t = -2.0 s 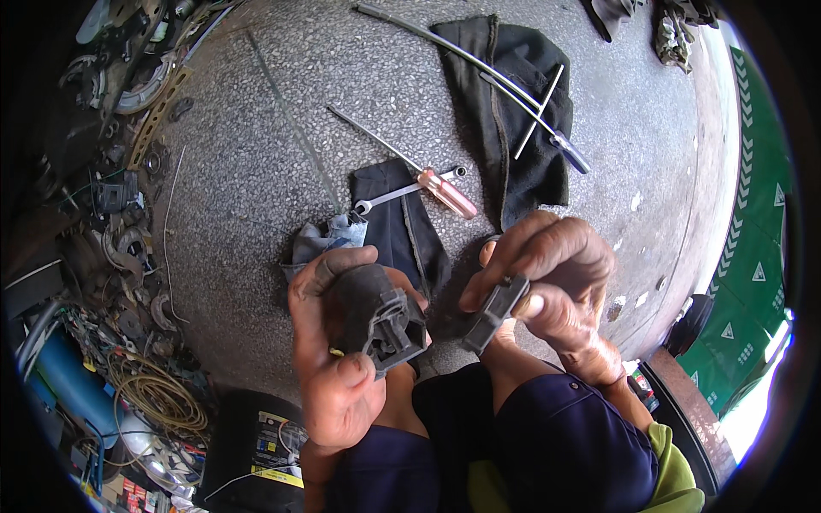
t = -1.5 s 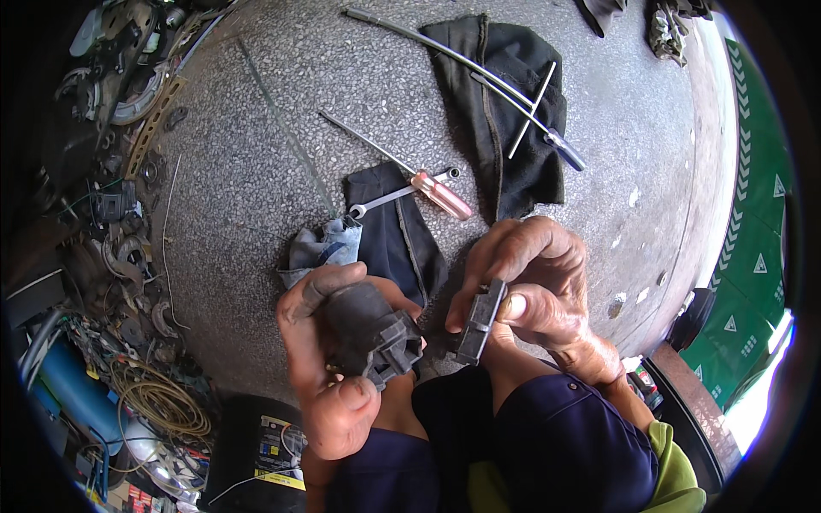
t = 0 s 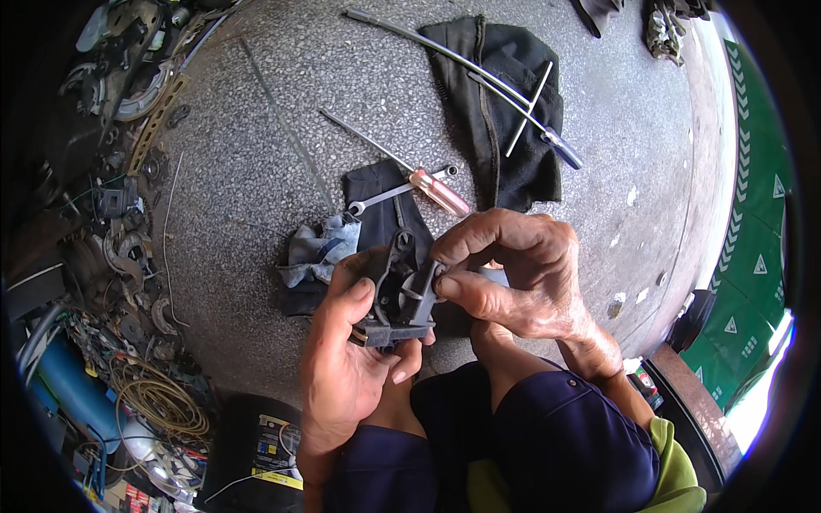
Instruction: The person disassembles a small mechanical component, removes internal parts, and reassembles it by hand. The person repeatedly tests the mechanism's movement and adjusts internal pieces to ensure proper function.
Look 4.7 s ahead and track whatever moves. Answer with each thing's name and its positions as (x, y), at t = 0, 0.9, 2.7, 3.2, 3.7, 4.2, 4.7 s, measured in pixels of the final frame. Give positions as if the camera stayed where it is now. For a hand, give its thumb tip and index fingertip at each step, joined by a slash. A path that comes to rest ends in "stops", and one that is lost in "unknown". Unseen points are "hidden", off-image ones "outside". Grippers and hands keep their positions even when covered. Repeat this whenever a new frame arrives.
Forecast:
black cylindrical housing with mounting flange: (389, 295) (371, 272) (253, 379) (245, 363) (255, 355) (281, 372) (271, 392)
small black plastic cap: (421, 290) (434, 238) hidden hidden hidden hidden hidden
left hand: (355, 283)/(394, 255) (317, 253)/(388, 250) (255, 387)/(257, 366) (245, 372)/(251, 351) (253, 365)/(257, 341) (282, 383)/(282, 363) (237, 410)/(258, 361)
right hand: (445, 285)/(442, 267) (458, 217)/(451, 217) unknown

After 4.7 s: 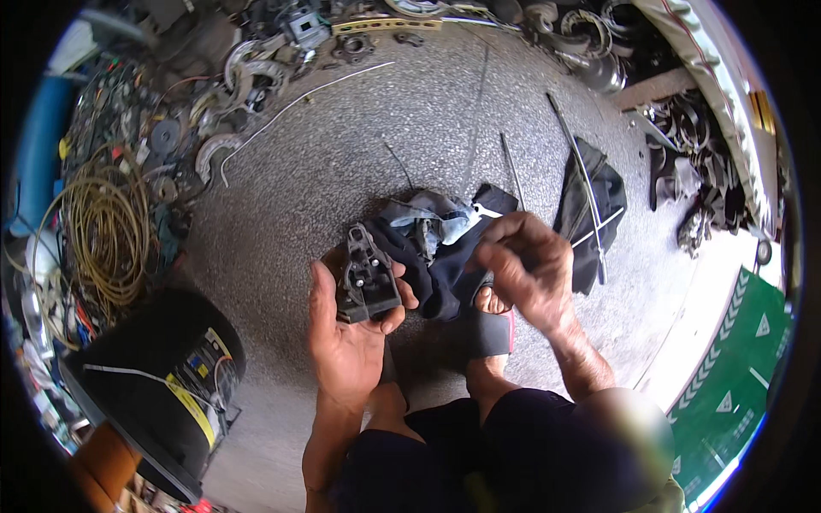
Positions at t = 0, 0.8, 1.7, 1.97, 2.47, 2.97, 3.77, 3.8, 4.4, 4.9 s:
black cylindrical housing with mounting flange: (366, 277) (380, 265) (398, 283) (412, 291) (410, 280) (403, 290) (397, 286) (399, 285) (401, 292) (408, 298)
small black plastic cap: hidden (471, 296) (463, 316) (473, 303) (471, 263) (467, 278) (494, 237) (497, 237) (493, 237) (491, 242)
small metal coil spring: hidden (414, 273) (415, 296) (416, 290) (409, 278) hidden hidden hidden hidden hidden
left hand: (303, 271)/(373, 242) (346, 269)/(359, 237) (355, 272)/(404, 254) (370, 268)/(418, 267) (408, 277)/(423, 274) (417, 293)/(396, 275) (378, 276)/(396, 266) (373, 274)/(396, 265) (360, 278)/(409, 262) (378, 278)/(422, 279)
right hand: (482, 251)/(485, 241) (422, 299)/(426, 272) (421, 322)/(428, 289) (481, 253)/(454, 258) (494, 271)/(457, 224) (459, 317)/(466, 234) (531, 232)/(459, 223) (531, 233)/(459, 224) (529, 231)/(464, 225) (523, 232)/(456, 234)

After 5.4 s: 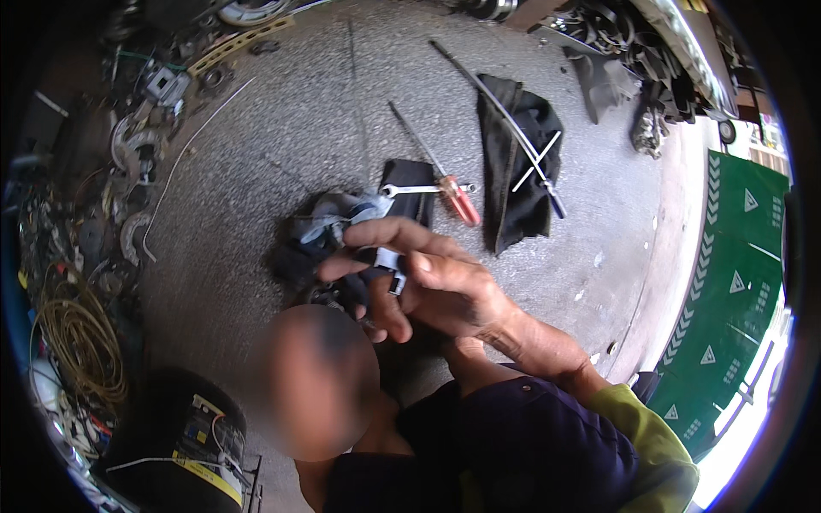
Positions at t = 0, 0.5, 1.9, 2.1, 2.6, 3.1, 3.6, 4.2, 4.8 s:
black cylindrical housing with mounting flange: (331, 328) (327, 316) (320, 342) (325, 360) (367, 383) (326, 360) (346, 363) (358, 362) (362, 367)
small black plastic cap: (389, 271) (393, 335) (406, 367) (416, 382) (466, 386) (451, 350) (456, 358) (436, 361) (423, 362)
small metal coil spring: hidden hidden hidden hidden hidden (379, 357) (401, 358) (405, 358) hidden
left hand: (296, 316)/(335, 302) (321, 349)/(304, 284) (371, 390)/(275, 296) (387, 400)/(267, 308) (421, 411)/(267, 329) (389, 392)/(239, 320) (425, 392)/(256, 353) (405, 392)/(259, 330) (402, 393)/(264, 331)
right hand: (423, 255)/(347, 235) (430, 387)/(381, 276) (430, 395)/(418, 368) (436, 401)/(442, 394) (466, 393)/(493, 391) (434, 383)/(478, 322) (436, 388)/(496, 345) (428, 382)/(456, 351) (421, 377)/(440, 341)

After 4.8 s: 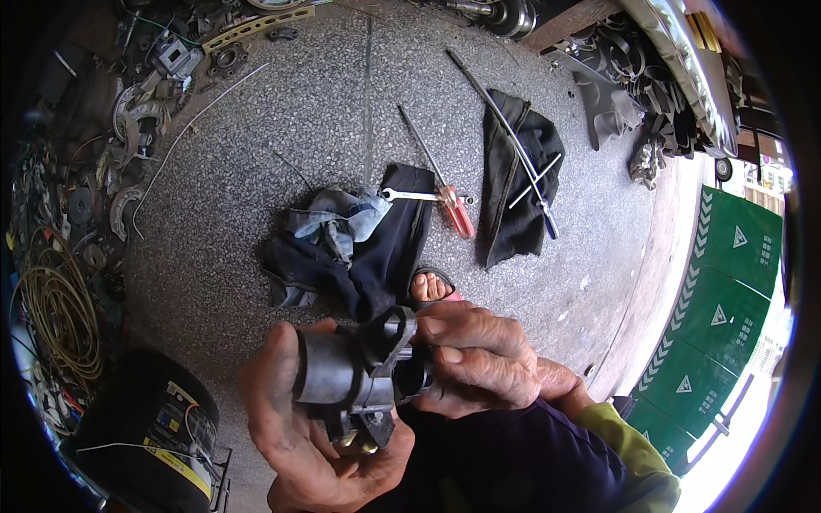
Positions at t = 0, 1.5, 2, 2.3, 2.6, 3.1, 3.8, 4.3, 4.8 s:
black cylindrical housing with mounting flange: (351, 376) (466, 355) (553, 376) (537, 362) (538, 361) (554, 372) stops
small black plastic cap: (413, 373) (487, 378) (552, 406) (540, 388) (554, 390) (562, 395) (555, 402) (553, 403) (548, 407)
left hand: (390, 404)/(249, 332) (498, 401)/(455, 292) (540, 423)/(568, 335) (531, 414)/(544, 323) (538, 427)/(545, 326) (544, 427)/(571, 338) (548, 405)/(560, 336) (555, 399)/(562, 340) (553, 398)/(563, 345)
right hand: (408, 387)/(433, 353) (490, 398)/(502, 366) (546, 416)/(569, 401) (543, 402)/(554, 384) (563, 403)/(566, 391) (566, 409)/(574, 402) (563, 421)/(569, 413) (560, 422)/(567, 411) (560, 423)/(560, 414)

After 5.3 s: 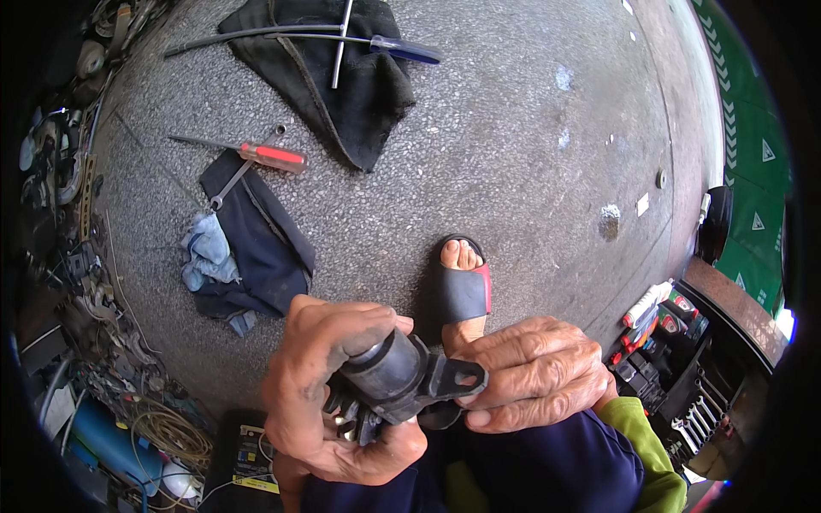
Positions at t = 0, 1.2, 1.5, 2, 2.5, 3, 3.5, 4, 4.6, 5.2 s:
black cylindrical housing with mounting flange: (396, 376) (378, 336) (376, 329) (377, 323) (379, 317) (379, 314) (363, 307) (361, 322) (349, 311) (337, 300)
small black plastic cap: (440, 412) (422, 379) (416, 375) (416, 360) (414, 356) (413, 344) (400, 336) (401, 347) (379, 333) (375, 318)
left hand: (446, 411)/(379, 315) (393, 386)/(357, 272) (385, 399)/(351, 266) (432, 390)/(366, 267) (424, 377)/(366, 269) (423, 368)/(367, 268) (416, 357)/(350, 255) (411, 356)/(336, 265) (394, 354)/(340, 254) (394, 328)/(318, 247)
right hand: (486, 427)/(485, 412) (456, 400)/(453, 373) (450, 395)/(443, 370) (452, 381)/(441, 355) (448, 376)/(439, 355) (435, 366)/(437, 326) (424, 361)/(423, 317) (421, 366)/(416, 333) (414, 353)/(398, 310) (403, 331)/(409, 302)

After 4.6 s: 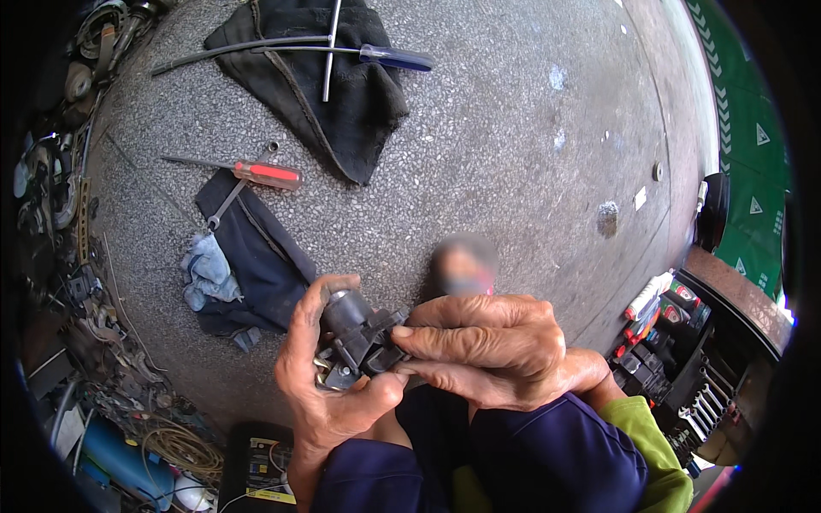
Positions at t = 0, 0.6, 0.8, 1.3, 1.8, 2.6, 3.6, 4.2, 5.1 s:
black cylindrical housing with mounting flange: (354, 333) (341, 323) (331, 329) (328, 337) (323, 359) (308, 367) (307, 342) (303, 342) (322, 384)
small black plastic cap: (385, 355) (380, 341) (376, 346) (379, 339) (375, 365) (372, 369) (358, 354) (350, 354) (380, 384)
left hand: (400, 373)/(341, 277) (399, 348)/(319, 271) (395, 344)/(301, 280) (403, 337)/(283, 298) (409, 364)/(274, 320) (414, 384)/(251, 325) (384, 364)/(264, 297) (372, 341)/(260, 298) (412, 392)/(275, 356)
right hand: (420, 372)/(402, 334) (408, 351)/(413, 325) (412, 353)/(413, 334) (402, 344)/(414, 331) (403, 383)/(422, 367) (403, 390)/(392, 354) (380, 377)/(402, 354) (395, 367)/(407, 360) (403, 407)/(373, 353)

